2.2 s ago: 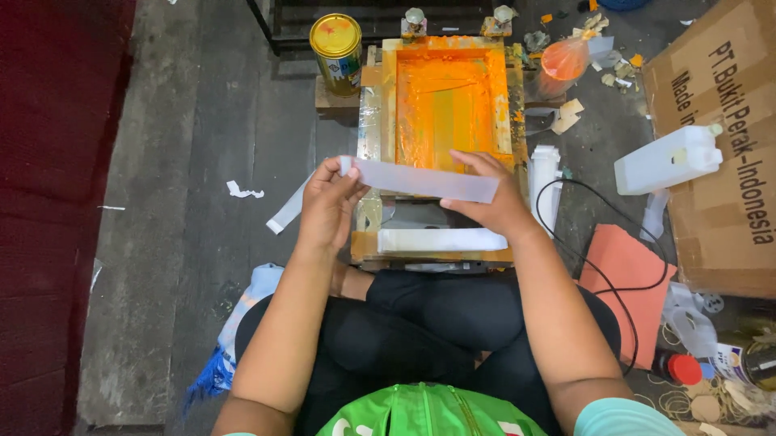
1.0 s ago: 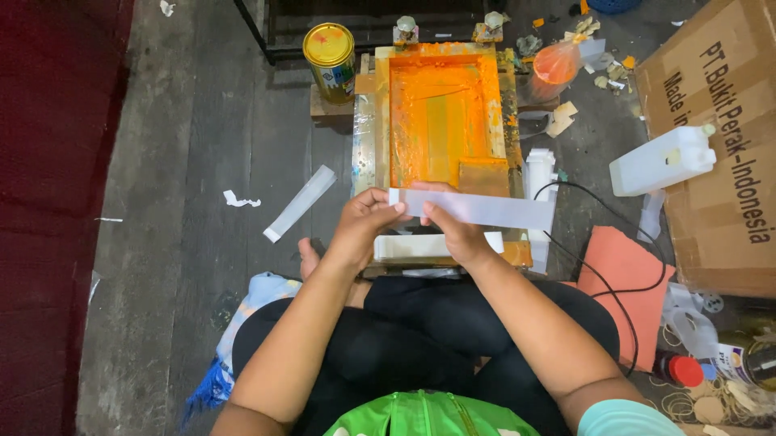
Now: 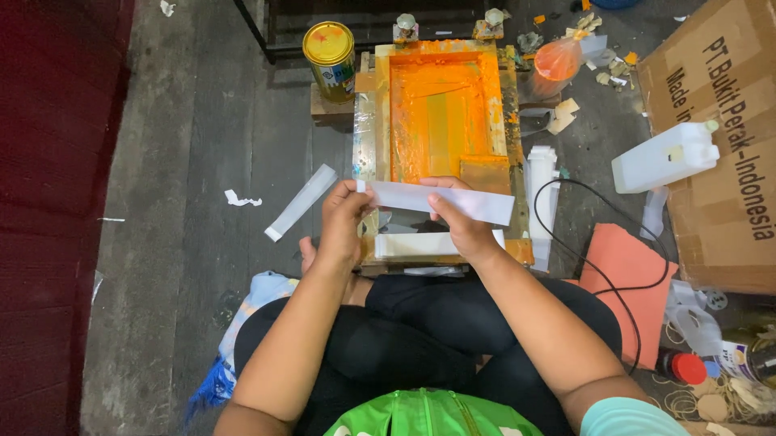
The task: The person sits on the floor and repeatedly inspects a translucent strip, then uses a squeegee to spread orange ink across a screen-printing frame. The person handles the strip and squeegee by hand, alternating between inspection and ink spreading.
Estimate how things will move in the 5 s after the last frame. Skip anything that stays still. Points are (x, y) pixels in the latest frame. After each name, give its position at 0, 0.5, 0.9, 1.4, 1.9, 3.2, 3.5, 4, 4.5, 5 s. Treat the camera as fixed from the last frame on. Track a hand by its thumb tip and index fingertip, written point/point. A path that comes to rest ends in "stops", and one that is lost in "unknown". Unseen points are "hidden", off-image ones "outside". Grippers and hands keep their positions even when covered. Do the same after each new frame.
translucent white strip: (435, 200) (396, 188) (377, 182) (372, 189) (379, 193) (414, 172) (416, 168) (419, 169) (426, 171) (440, 181)
left hand: (371, 194)/(368, 190) (334, 186)/(333, 186) (314, 178)/(310, 180) (394, 192)/(401, 169) (394, 191)/(399, 177) (355, 174)/(349, 167) (354, 178)/(350, 170) (351, 182)/(350, 170) (356, 182)/(353, 164) (374, 186)/(365, 175)
right hand: (431, 196)/(424, 181) (437, 190)/(432, 173) (440, 187)/(432, 172) (438, 190)/(427, 176) (439, 192)/(429, 176) (477, 168)/(470, 158) (481, 168)/(472, 163) (489, 169)/(483, 171) (500, 172)/(484, 160) (470, 185)/(460, 156)

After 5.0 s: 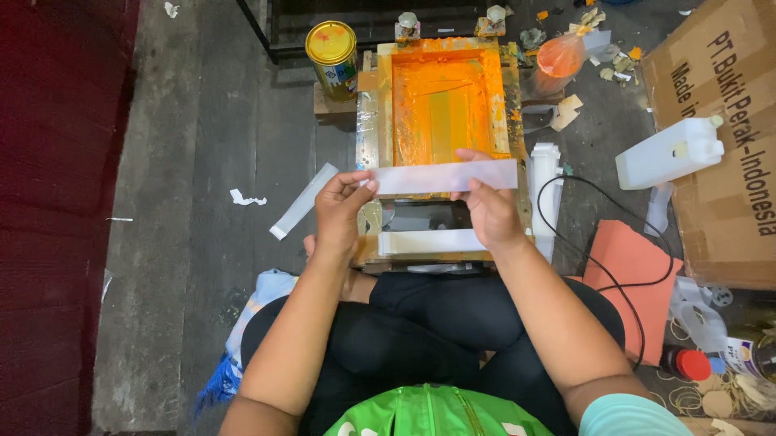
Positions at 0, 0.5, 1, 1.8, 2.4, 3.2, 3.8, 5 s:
translucent white strip: (441, 178) (467, 206) (466, 205) (418, 195) (391, 187) (379, 185) (366, 200) (413, 185)
left hand: (376, 183)/(367, 172) (409, 200)/(401, 192) (412, 201)/(403, 195) (357, 189)/(346, 181) (333, 181)/(315, 172) (373, 182)/(389, 163) (411, 194)/(413, 182) (387, 184)/(396, 178)
right hand: (472, 181)/(462, 153) (429, 206)/(418, 183) (426, 205)/(417, 188) (435, 194)/(427, 177) (441, 188)/(434, 170) (447, 184)/(438, 171) (427, 197)/(416, 183) (480, 171)/(470, 161)

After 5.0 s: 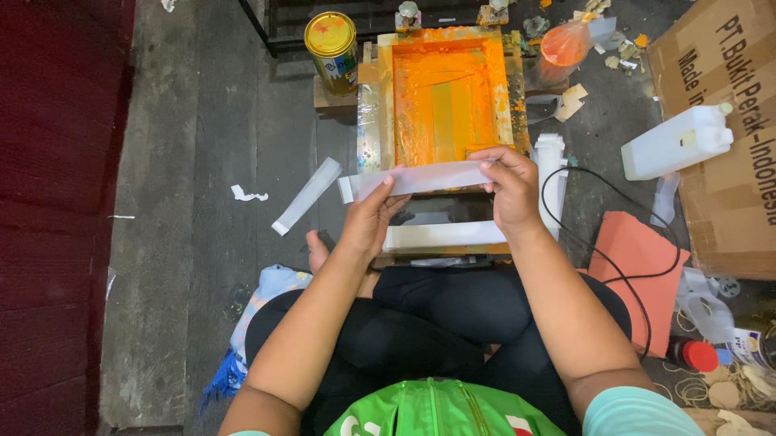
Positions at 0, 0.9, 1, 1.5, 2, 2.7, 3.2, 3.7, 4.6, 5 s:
translucent white strip: (416, 178) (402, 170) (383, 176) (307, 183) (307, 185) (318, 191) (322, 195) (307, 196) (312, 203) (312, 203)
left hand: (389, 177)/(399, 171) (347, 179)/(347, 163) (321, 183)/(327, 167) (249, 209)/(256, 202) (276, 204)/(285, 198) (299, 217)/(282, 206) (308, 225)/(291, 211) (297, 199)/(271, 187) (414, 248)/(404, 198) (417, 254)/(413, 218)
right hand: (484, 163)/(473, 153) (458, 172)/(453, 152) (440, 182)/(438, 160) (358, 166)/(346, 150) (325, 153)/(312, 140) (342, 179)/(330, 161) (345, 174)/(338, 165) (309, 178)/(301, 160) (479, 244)/(472, 205) (481, 241)/(469, 214)

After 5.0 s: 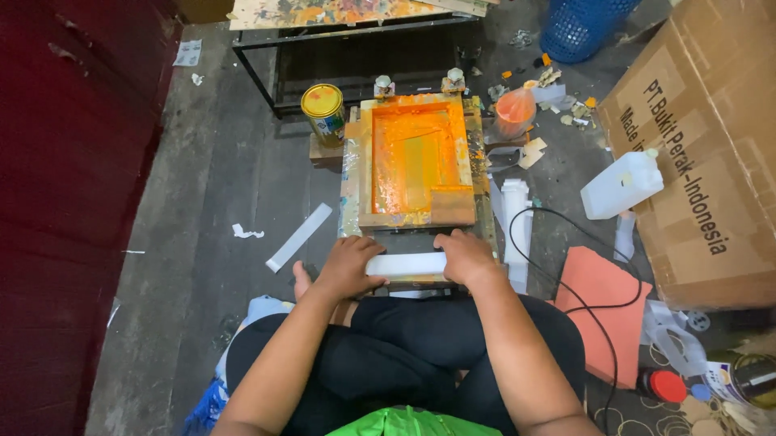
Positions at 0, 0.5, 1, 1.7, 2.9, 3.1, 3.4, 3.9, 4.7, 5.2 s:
translucent white strip: (407, 263) (404, 263) (404, 264) (406, 263) (412, 226) (412, 217) (405, 214) (418, 225) (440, 240) (428, 238)
left hand: (386, 282)/(384, 250) (384, 279)/(382, 254) (385, 276)/(383, 255) (386, 278)/(385, 252) (372, 240)/(360, 209) (353, 229)/(348, 211) (353, 224)/(349, 212) (362, 228)/(358, 219) (383, 240)/(378, 232) (373, 234)/(367, 228)
right hand: (447, 272)/(437, 248) (447, 268)/(439, 254) (446, 268)/(438, 246) (447, 265)/(442, 247) (452, 232)/(453, 218) (448, 214)/(453, 206) (441, 211)/(444, 205) (410, 232)/(406, 214) (397, 238)/(391, 224) (399, 234)/(393, 220)

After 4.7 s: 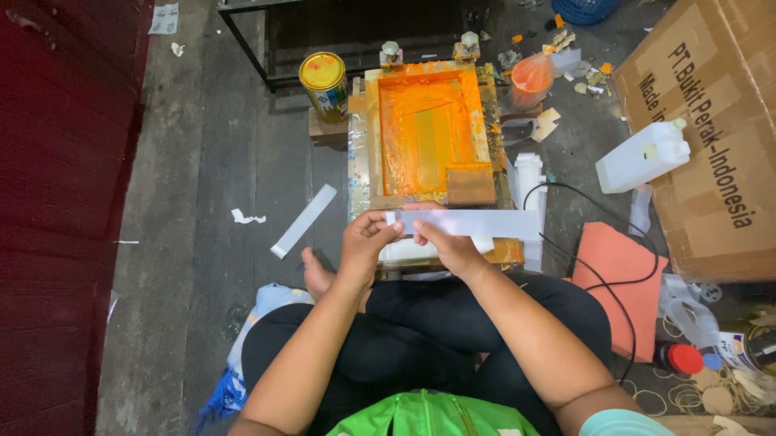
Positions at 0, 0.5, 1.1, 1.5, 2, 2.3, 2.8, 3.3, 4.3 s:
translucent white strip: (462, 223) (450, 221) (421, 214) (398, 208) (384, 204) (384, 204) (387, 202) (387, 202) (363, 228)
left hand: (400, 225)/(394, 216) (390, 218)/(382, 212) (364, 212)/(360, 205) (343, 207)/(339, 200) (329, 205)/(325, 198) (329, 202)/(325, 197) (330, 199)/(325, 194) (364, 207)/(368, 189) (410, 223)/(406, 210)
right hand: (416, 222)/(407, 207) (419, 218)/(410, 203) (428, 215)/(421, 200) (435, 209)/(428, 196) (442, 203)/(435, 189) (442, 203)/(436, 192) (446, 202)/(439, 189) (448, 201)/(441, 189) (417, 224)/(410, 213)

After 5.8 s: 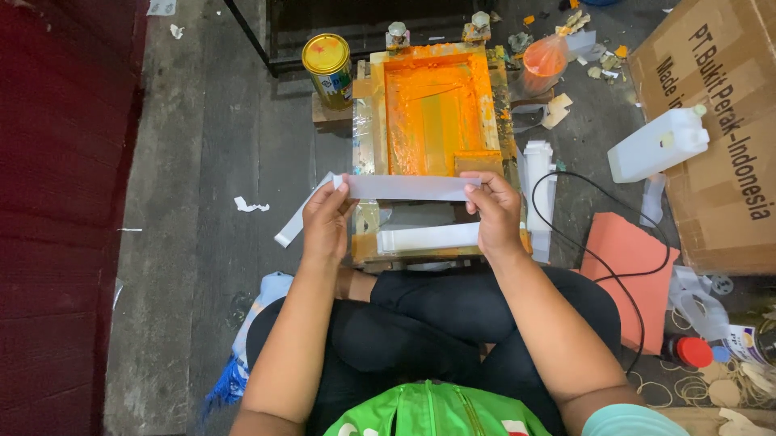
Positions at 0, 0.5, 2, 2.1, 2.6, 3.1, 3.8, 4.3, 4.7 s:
translucent white strip: (407, 188) (410, 186) (413, 182) (414, 183) (419, 183) (424, 186) (433, 189) (449, 202) (471, 213)
left hand: (344, 186)/(346, 179) (343, 187)/(340, 178) (345, 193)/(344, 189) (345, 193)/(345, 187) (352, 195)/(349, 180) (359, 193)/(352, 181) (366, 195)/(358, 182) (379, 202)/(372, 187) (405, 215)/(399, 199)
right hand: (469, 187)/(466, 173) (470, 185)/(469, 176) (479, 188)/(473, 183) (482, 190)/(474, 182) (478, 185)/(477, 172) (474, 182)/(483, 162) (469, 186)/(464, 168) (448, 202)/(439, 179) (430, 214)/(422, 195)

